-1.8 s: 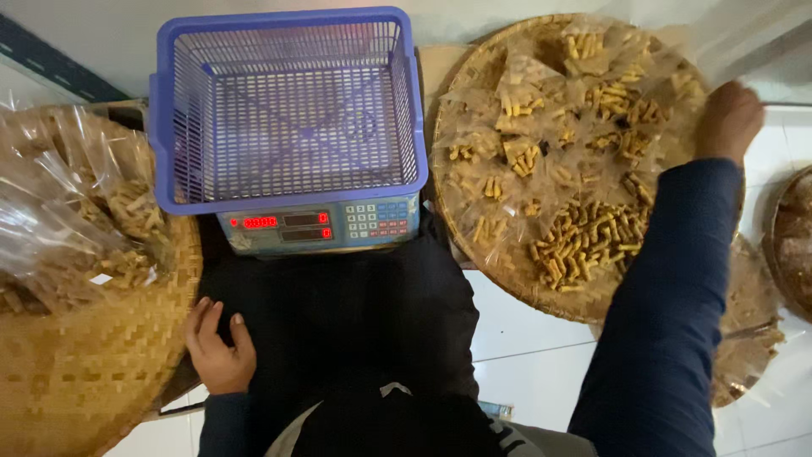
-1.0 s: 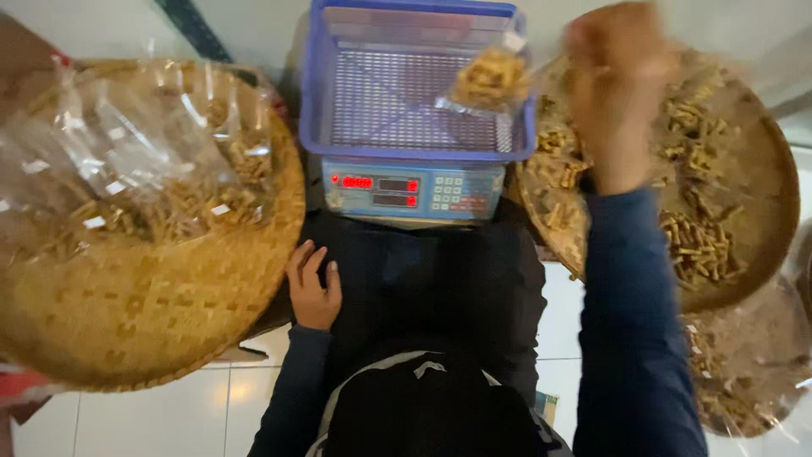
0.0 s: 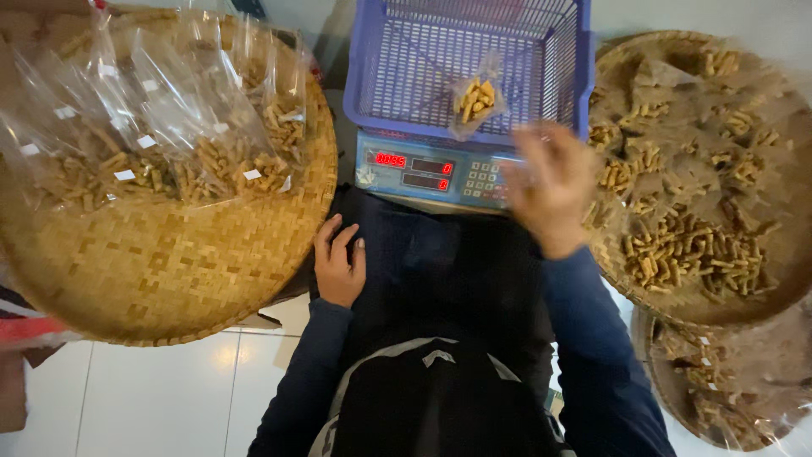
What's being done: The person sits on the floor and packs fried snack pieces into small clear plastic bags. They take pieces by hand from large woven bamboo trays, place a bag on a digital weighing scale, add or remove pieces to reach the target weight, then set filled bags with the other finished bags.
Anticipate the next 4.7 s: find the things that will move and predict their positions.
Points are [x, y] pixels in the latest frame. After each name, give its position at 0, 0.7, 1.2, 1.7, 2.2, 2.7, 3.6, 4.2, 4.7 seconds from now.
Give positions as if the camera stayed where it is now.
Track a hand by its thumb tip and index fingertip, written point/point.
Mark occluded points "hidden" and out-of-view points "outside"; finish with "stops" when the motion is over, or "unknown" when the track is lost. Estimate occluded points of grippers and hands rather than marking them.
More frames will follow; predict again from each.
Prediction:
clear bag of snack sticks: [477, 99] [477, 99] [477, 99] [477, 99] [475, 101] [487, 100] [479, 96] [479, 96] [469, 84]
handful of fried snack sticks: hidden hidden [662, 259] [731, 259] [501, 104] [500, 105] [577, 170] hidden hidden
left hand: [358, 239]/[353, 226] [358, 241]/[354, 229] [358, 241]/[354, 229] [364, 177]/[359, 164] [468, 104]/[455, 85] [470, 89]/[463, 86] [365, 227]/[357, 213] [427, 136]/[458, 114] [462, 59]/[462, 43]
right hand: [509, 160]/[521, 135] [646, 250]/[676, 232] [646, 258]/[660, 251] [712, 249]/[721, 247] [489, 122]/[499, 91] [492, 129]/[502, 86] [550, 188]/[582, 148] [674, 266]/[723, 259] [662, 271]/[680, 259]

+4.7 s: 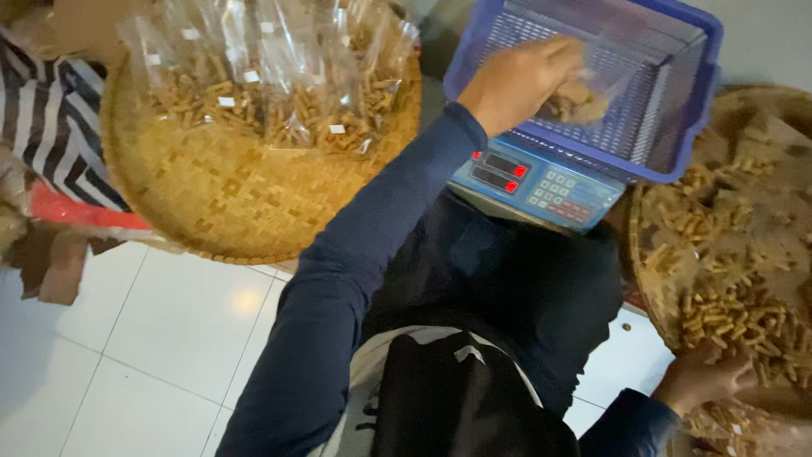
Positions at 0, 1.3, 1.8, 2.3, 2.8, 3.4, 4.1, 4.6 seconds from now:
clear bag of snack sticks: [574, 99] [260, 137] stops
clear bag of snack sticks: hidden outside outside [711, 125] [574, 128] stops
fried snack stick: hidden hidden hidden hidden hidden hidden [741, 331] [633, 118]
left hand: [575, 73]/[580, 56] [190, 100]/[193, 88] [187, 194]/[166, 174] [346, 196]/[342, 180] [321, 226]/[318, 215] [367, 231]/[364, 221] [394, 234]/[395, 226] [392, 237]/[394, 227]
right hand: [716, 348]/[742, 341] outside outside outside [651, 152]/[639, 129] [711, 323]/[752, 325] [721, 321]/[726, 323] [655, 125]/[678, 120]

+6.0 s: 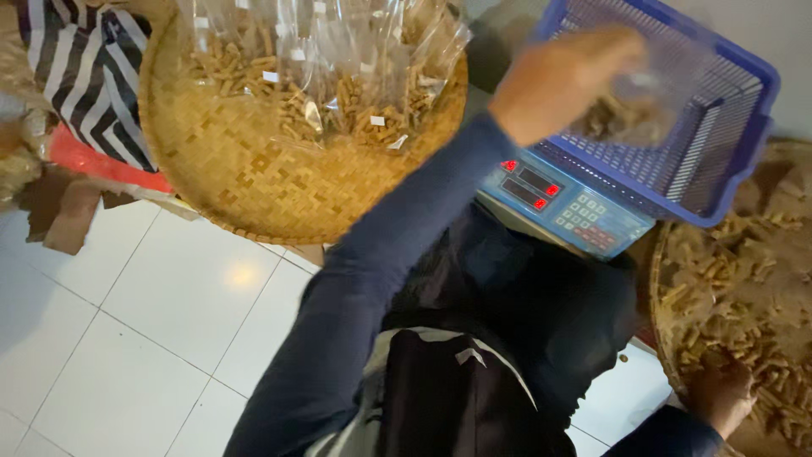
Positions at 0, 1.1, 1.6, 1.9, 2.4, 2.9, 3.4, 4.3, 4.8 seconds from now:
clear bag of snack sticks: [622, 114] hidden hidden [217, 118] stops
clear bag of snack sticks: hidden outside outside outside [754, 151] [638, 163] [638, 163] [628, 145] [642, 116]
right hand: [702, 351]/[721, 355] [753, 390]/[782, 376] outside outside outside [703, 226]/[693, 197] [740, 391]/[782, 385] [619, 177]/[614, 161] [643, 147]/[655, 131]

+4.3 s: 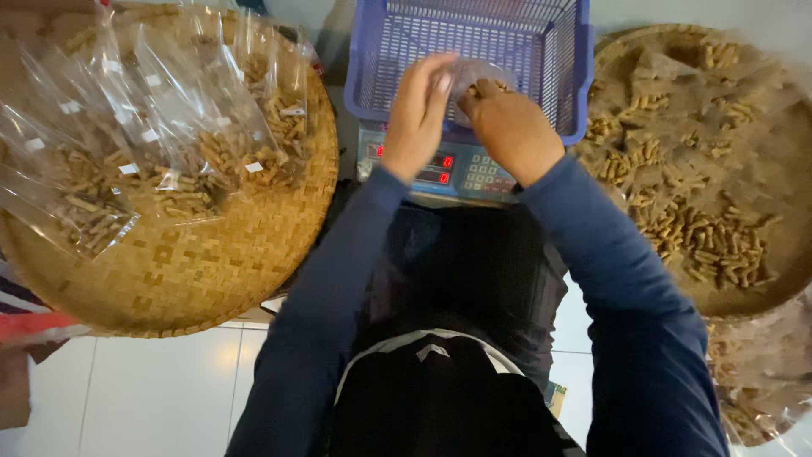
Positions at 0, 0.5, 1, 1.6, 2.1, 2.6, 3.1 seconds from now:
clear bag of snack sticks: [476, 84] [484, 54] [492, 23] [439, 56] [456, 77] [487, 85] [474, 108]
left hand: [442, 82]/[448, 65] [471, 69]/[476, 35] [469, 79]/[445, 66] [426, 69]/[436, 54] [457, 71]/[457, 64] [506, 56]/[489, 56] [501, 86]/[473, 112]
right hand: [481, 115]/[472, 103] [493, 79]/[496, 62] outside [523, 90]/[511, 60] [507, 125]/[501, 89] [505, 121]/[515, 105] [568, 160]/[570, 134]

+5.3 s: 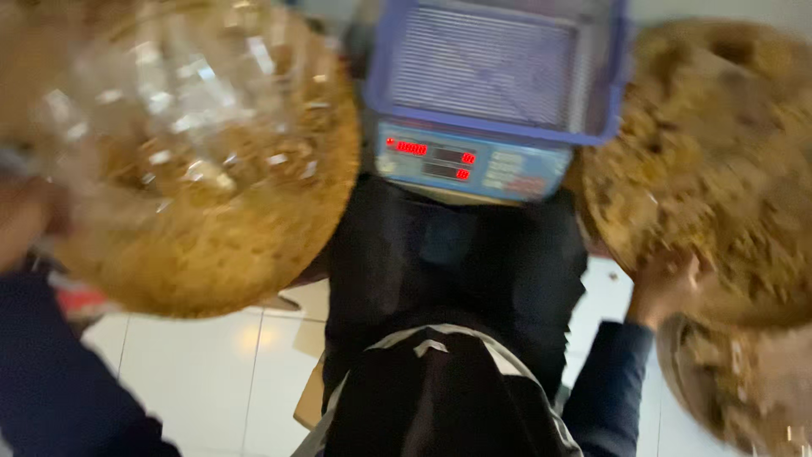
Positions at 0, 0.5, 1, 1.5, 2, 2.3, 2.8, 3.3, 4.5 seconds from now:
clear bag of snack sticks: [82, 209] [157, 221] stops
clear bag of snack sticks: hidden hidden hidden hidden outside outside [556, 77] [539, 110] [539, 110]
right hand: [674, 249]/[679, 244] [678, 256]/[684, 234] [756, 212]/[755, 200] outside outside outside [688, 25]/[695, 21] [721, 127]/[747, 111] [680, 186]/[690, 180]

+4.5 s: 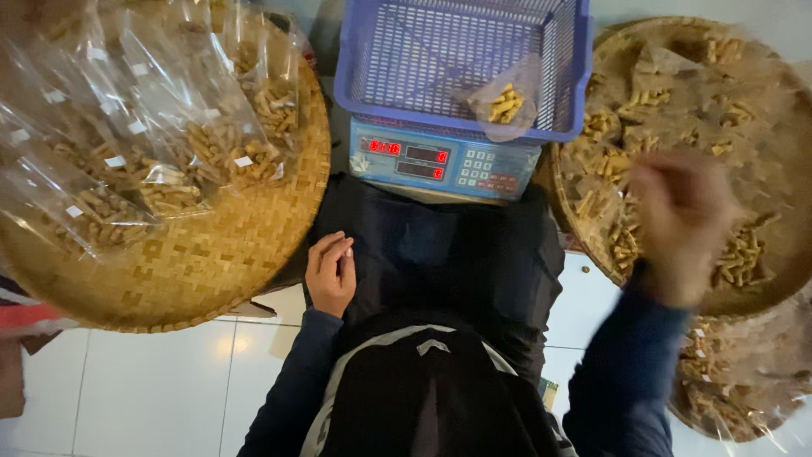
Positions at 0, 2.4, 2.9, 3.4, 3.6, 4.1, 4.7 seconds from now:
clear bag of snack sticks: [505, 104] [109, 204] [162, 185] [184, 198] stops
clear bag of snack sticks: hidden hidden hidden [650, 31] [518, 62] [506, 102] [506, 102]
left hand: [347, 248]/[348, 241] [86, 209]/[85, 215] [107, 155]/[100, 141] [96, 175]/[50, 153] [137, 223]/[102, 214] [337, 251]/[332, 245] [359, 231]/[356, 221]

